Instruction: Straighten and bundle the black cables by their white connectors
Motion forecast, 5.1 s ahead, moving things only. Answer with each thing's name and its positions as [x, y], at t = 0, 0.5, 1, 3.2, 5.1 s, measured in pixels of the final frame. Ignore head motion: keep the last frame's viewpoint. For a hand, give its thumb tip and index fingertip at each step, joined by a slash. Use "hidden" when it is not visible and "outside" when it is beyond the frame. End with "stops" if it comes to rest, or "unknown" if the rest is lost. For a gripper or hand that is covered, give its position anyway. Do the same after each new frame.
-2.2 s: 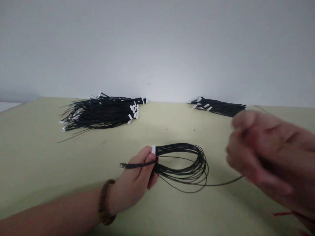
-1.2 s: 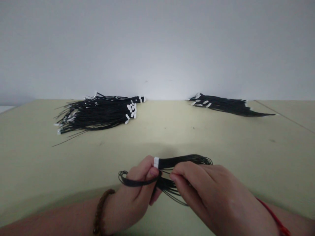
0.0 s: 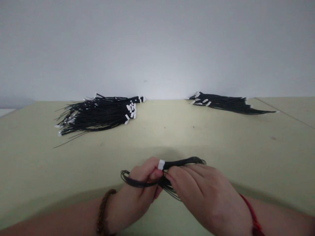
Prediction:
black cable harness with white connectors: [170, 167] [172, 175] hidden hidden hidden
left hand: [163, 168]/[160, 184] [162, 161]/[160, 175] [230, 182]/[211, 93] unknown
right hand: [173, 184]/[172, 190] [172, 166]/[176, 179] unknown

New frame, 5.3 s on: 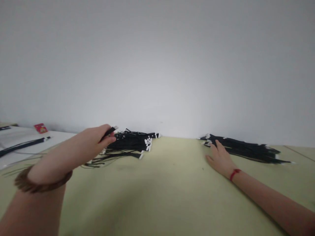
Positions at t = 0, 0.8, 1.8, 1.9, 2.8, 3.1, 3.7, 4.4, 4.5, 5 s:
black cable harness with white connectors and loose wires: [106, 136] [151, 181] [153, 162] [152, 165] [152, 169] [159, 178] [163, 113] [166, 115] [164, 116] [160, 127]
left hand: [116, 140]/[110, 139] [130, 129]/[132, 134] [140, 154]/[142, 152] [141, 159]/[144, 152] [148, 159]/[145, 167] [162, 168]/[162, 171] unknown
right hand: [205, 152]/[207, 143] outside/[186, 215] [221, 187]/[213, 193] [220, 194]/[209, 196] [198, 229]/[198, 231] outside [171, 130]/[167, 114] [160, 135]/[166, 116] [161, 130]/[166, 117] [166, 124]/[162, 130]

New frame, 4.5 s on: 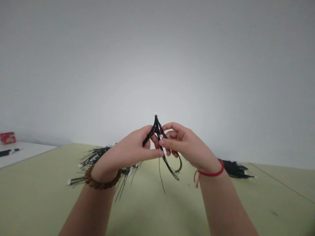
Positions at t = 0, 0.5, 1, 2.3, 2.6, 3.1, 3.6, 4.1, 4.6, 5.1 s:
black cable harness with white connectors and loose wires: [159, 133] [156, 141] [155, 142] [135, 147] [148, 146] [150, 143] [158, 141] [160, 142] [158, 149] [160, 149]
left hand: [164, 150]/[162, 141] [157, 133]/[161, 132] [155, 126]/[152, 123] [143, 132]/[141, 133] [150, 133]/[150, 131] [148, 134]/[153, 133] [158, 138]/[160, 131] [159, 135]/[157, 138] [160, 135]/[161, 138] [162, 138]/[159, 145]
right hand: [158, 143]/[160, 134] [161, 139]/[157, 143] [157, 155]/[159, 148] [161, 136]/[166, 139] [156, 142]/[158, 136] [160, 134]/[163, 139] [160, 131]/[159, 129] [164, 131]/[163, 136] [163, 135]/[165, 140] [161, 141]/[163, 144]

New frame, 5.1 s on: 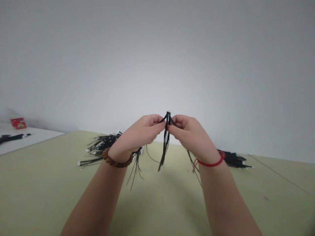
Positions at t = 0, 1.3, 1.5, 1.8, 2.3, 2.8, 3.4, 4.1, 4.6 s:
black cable harness with white connectors and loose wires: [166, 134] [154, 126] [148, 124] [142, 120] [135, 123] [143, 139] [158, 137] [163, 144] [169, 162]
left hand: [169, 123]/[166, 131] [151, 100]/[164, 104] [148, 97]/[161, 101] [133, 101]/[135, 109] [122, 97]/[124, 106] [140, 111]/[137, 119] [160, 118]/[159, 130] [172, 120]/[169, 130] [175, 168]/[174, 176]
right hand: [167, 127]/[170, 130] [156, 127]/[154, 130] [147, 145]/[151, 149] [158, 138]/[160, 146] [198, 142]/[191, 133] [180, 124]/[182, 123] [168, 118]/[166, 114] [172, 116]/[171, 119] [167, 130]/[175, 139]

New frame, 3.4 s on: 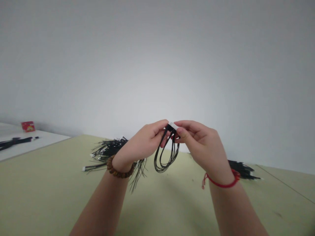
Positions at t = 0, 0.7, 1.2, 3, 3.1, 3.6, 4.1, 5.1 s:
black cable harness with white connectors and loose wires: [166, 148] [171, 155] [176, 173] [176, 226] [175, 225] [171, 209] [168, 217] [167, 211]
left hand: [168, 129]/[166, 141] [180, 132]/[177, 141] [183, 180]/[181, 188] [172, 198]/[166, 210] [171, 197]/[163, 211] [168, 191]/[163, 201] [169, 189]/[169, 192] [168, 192]/[166, 201]
right hand: [176, 129]/[173, 125] [180, 128]/[178, 130] [173, 140]/[181, 148] [165, 197]/[174, 205] [165, 198]/[174, 205] [164, 191]/[170, 198] [164, 190]/[166, 192] unknown

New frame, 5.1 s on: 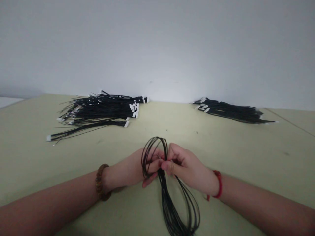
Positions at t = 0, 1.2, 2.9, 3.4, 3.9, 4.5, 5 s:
black cable harness with white connectors and loose wires: [167, 184] [178, 192] [186, 214] [166, 196] [160, 174] [158, 175] [159, 169]
left hand: [169, 161]/[164, 167] [165, 158]/[165, 156] [184, 186]/[182, 185] [160, 166]/[161, 172] [150, 152]/[148, 160] [146, 151]/[143, 154] [144, 152]/[142, 156]

